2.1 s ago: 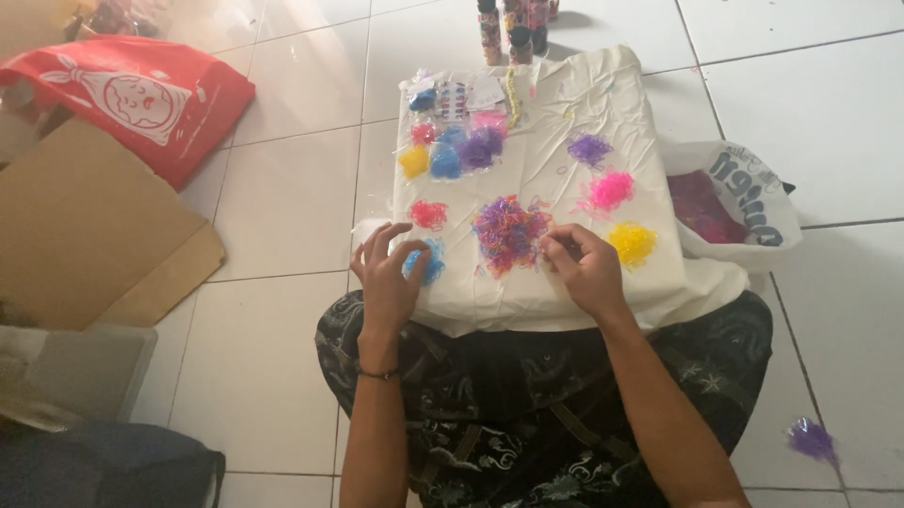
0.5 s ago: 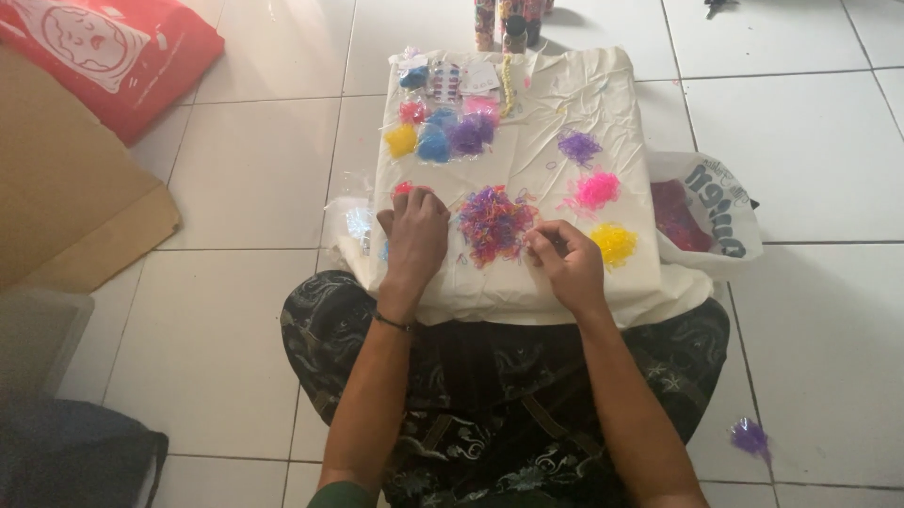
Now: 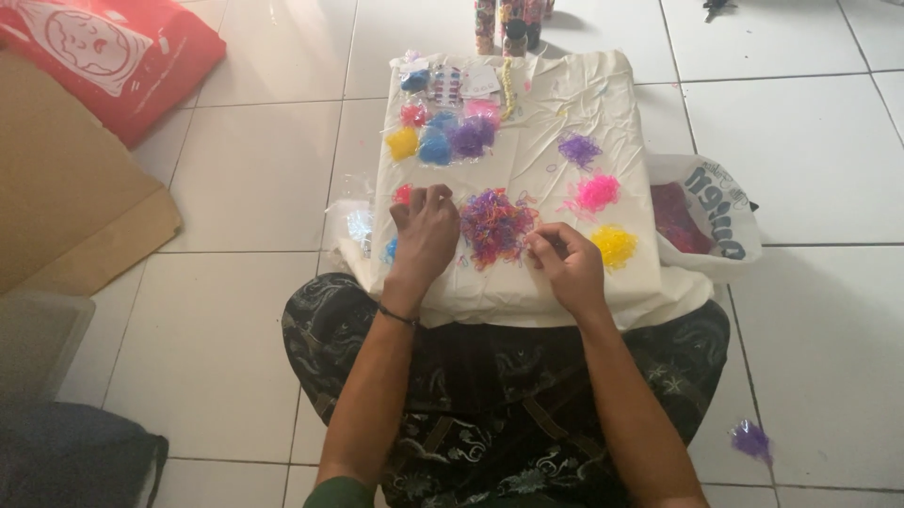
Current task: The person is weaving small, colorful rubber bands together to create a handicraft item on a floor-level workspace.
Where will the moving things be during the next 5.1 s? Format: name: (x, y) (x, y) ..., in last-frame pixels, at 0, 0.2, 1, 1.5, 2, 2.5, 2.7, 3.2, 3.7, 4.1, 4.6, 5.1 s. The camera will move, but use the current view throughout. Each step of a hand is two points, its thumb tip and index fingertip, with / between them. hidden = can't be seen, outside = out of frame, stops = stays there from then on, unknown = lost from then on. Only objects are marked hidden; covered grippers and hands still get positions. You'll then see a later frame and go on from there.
pile of mixed-color rubber bands: (494, 226) (494, 226) (494, 226) (494, 226) (494, 226) (494, 226) (494, 226) (494, 226) (494, 226) (494, 226) (494, 226) (512, 222)
left hand: (451, 217)/(450, 216) (433, 212)/(434, 211) (437, 247)/(440, 243) (456, 250)/(459, 242) (464, 257)/(466, 253) (461, 242)/(471, 234) (464, 243)/(469, 236) (519, 251)/(521, 241) (401, 238)/(400, 235) (405, 243)/(400, 242) (535, 262)/(512, 186) (514, 225)/(521, 201)
right hand: (534, 239)/(531, 241) (533, 239)/(531, 241) (533, 242)/(531, 243) (533, 242)/(531, 244) (533, 241)/(530, 243) (535, 243)/(532, 244) (534, 245)/(532, 243) (523, 258)/(518, 255) (533, 244)/(533, 221) (534, 243)/(531, 228) (544, 238)/(538, 225) (553, 237)/(547, 228)

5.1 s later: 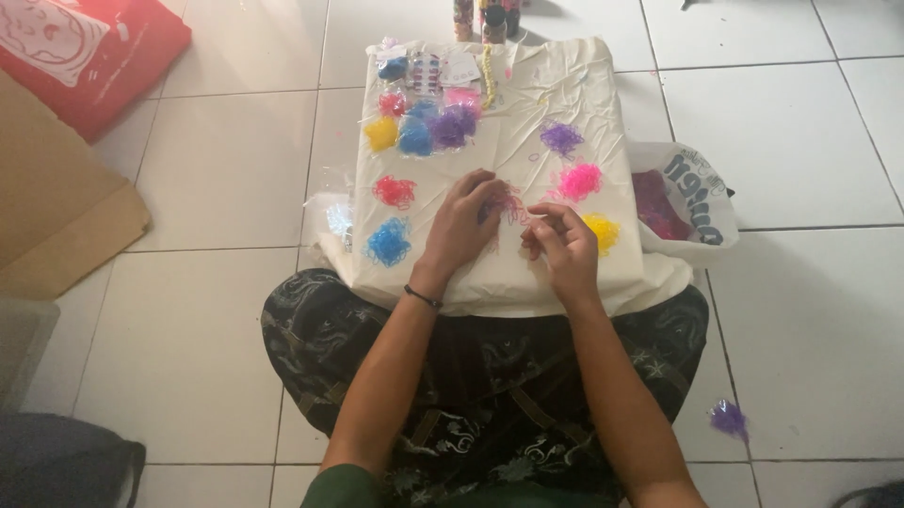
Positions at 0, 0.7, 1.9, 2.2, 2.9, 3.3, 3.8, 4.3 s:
pile of mixed-color rubber bands: (497, 209) (479, 208) stops
left hand: (498, 212)/(504, 187) (464, 201)/(485, 173) (464, 205)/(484, 181) (490, 201)/(498, 192) (503, 209)/(497, 208) (505, 210)/(502, 207) (484, 200)/(485, 200) (395, 213)/(391, 212)
right hand: (537, 223)/(531, 214) (528, 216)/(525, 208) (494, 218)/(503, 213) (510, 209)/(510, 208) (518, 205)/(516, 203) (513, 208)/(510, 205) (526, 206)/(516, 198) (528, 199)/(520, 192)

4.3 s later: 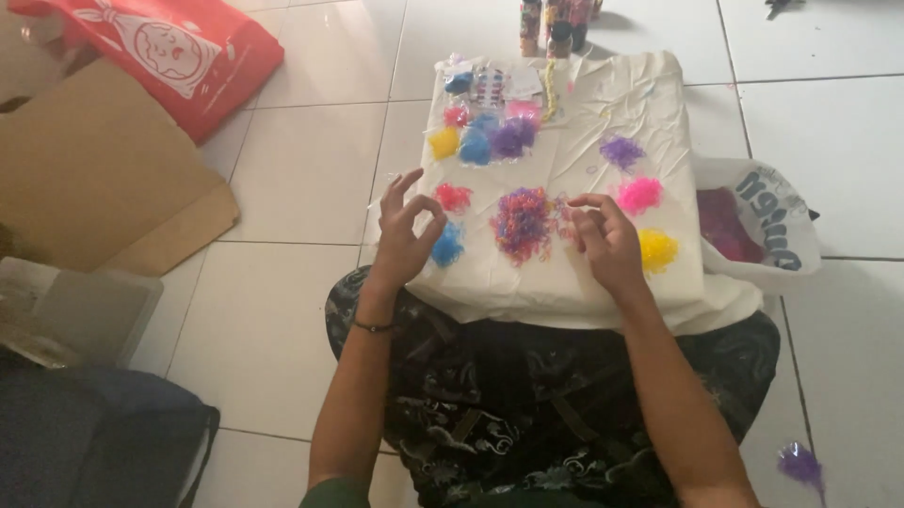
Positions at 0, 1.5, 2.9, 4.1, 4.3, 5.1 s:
pile of mixed-color rubber bands: (524, 223) (543, 216) (543, 214) (535, 210) stops
left hand: (443, 219)/(439, 218) (569, 230)/(552, 173) (570, 227)/(540, 175) (515, 207)/(534, 173) (531, 216)/(539, 177) (517, 225)/(538, 177)
right hand: (577, 213)/(569, 206) (567, 218)/(557, 218) (586, 209)/(572, 213) (596, 207)/(583, 211) (591, 209)/(579, 214) (555, 224)/(549, 207)

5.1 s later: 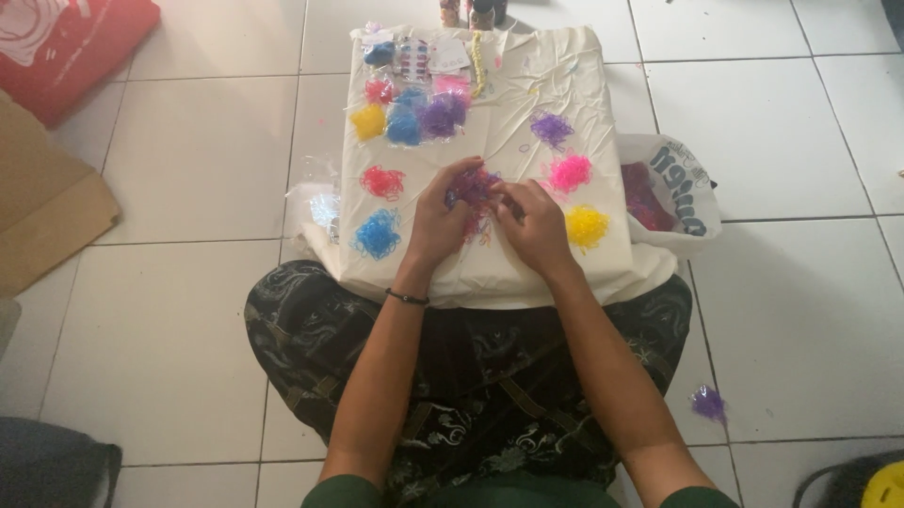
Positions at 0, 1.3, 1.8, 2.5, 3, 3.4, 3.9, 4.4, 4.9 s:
left hand: (461, 210)/(479, 160) (495, 199)/(500, 187) (489, 191)/(490, 188) (499, 200)/(499, 191) (498, 201)/(498, 185) (497, 200)/(499, 185) (502, 199)/(501, 190) (504, 202)/(502, 196) (502, 203)/(503, 199)
right hand: (498, 207)/(492, 190) (501, 202)/(501, 197) (504, 201)/(498, 187) (509, 200)/(509, 195) (505, 203)/(505, 196) (515, 201)/(513, 199) (509, 202)/(508, 199) stops

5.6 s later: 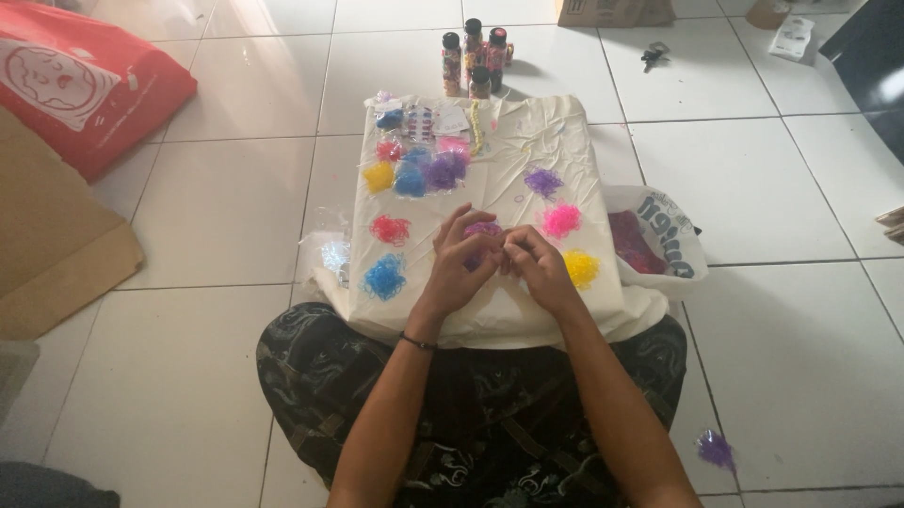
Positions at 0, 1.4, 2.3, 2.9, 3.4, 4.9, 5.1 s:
left hand: (503, 255)/(504, 251) (493, 249)/(493, 249) (498, 247)/(496, 245) (501, 253)/(498, 245) (496, 254)/(497, 253) (368, 270)/(365, 270) (372, 274)/(371, 272)
right hand: (512, 247)/(504, 250) (498, 258)/(498, 255) (505, 252)/(502, 251) (512, 262)/(508, 274) (505, 259)/(500, 270) (502, 261)/(491, 246) (503, 260)/(494, 246)

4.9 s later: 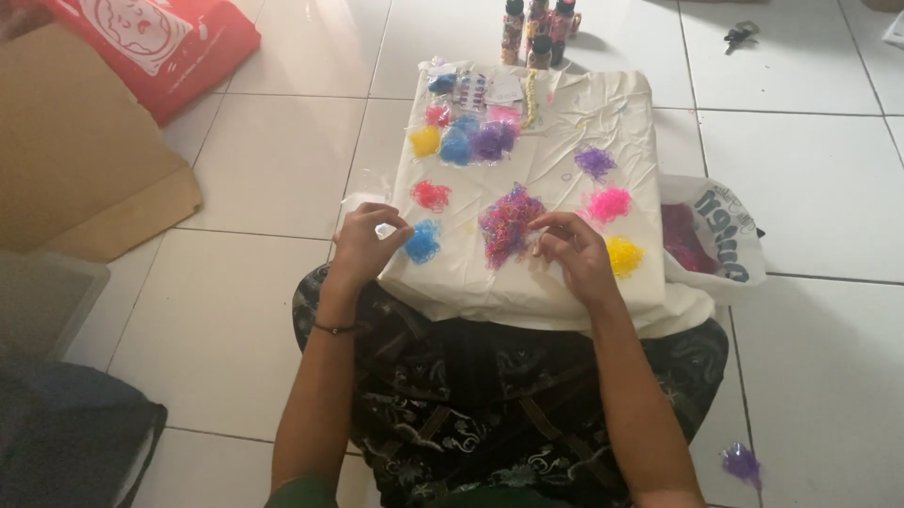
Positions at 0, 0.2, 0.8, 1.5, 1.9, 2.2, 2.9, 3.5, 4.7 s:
pile of mixed-color rubber bands: (511, 224) (511, 224) (511, 224) (536, 217) (534, 212) (532, 214) stops
left hand: (410, 231)/(407, 231) (413, 235)/(413, 233) (439, 216)/(428, 197) (545, 222)/(549, 206) (529, 215)/(540, 190) (537, 215)/(536, 191) (513, 222)/(536, 200) (537, 219)/(537, 214) (538, 226)/(536, 222)
right hand: (546, 236)/(536, 219) (548, 235)/(540, 219) (562, 226)/(555, 215) (575, 220)/(569, 213) (577, 220)/(571, 213) (569, 223)/(566, 215) (527, 245)/(534, 234) (547, 232)/(545, 232) (554, 226)/(548, 231)

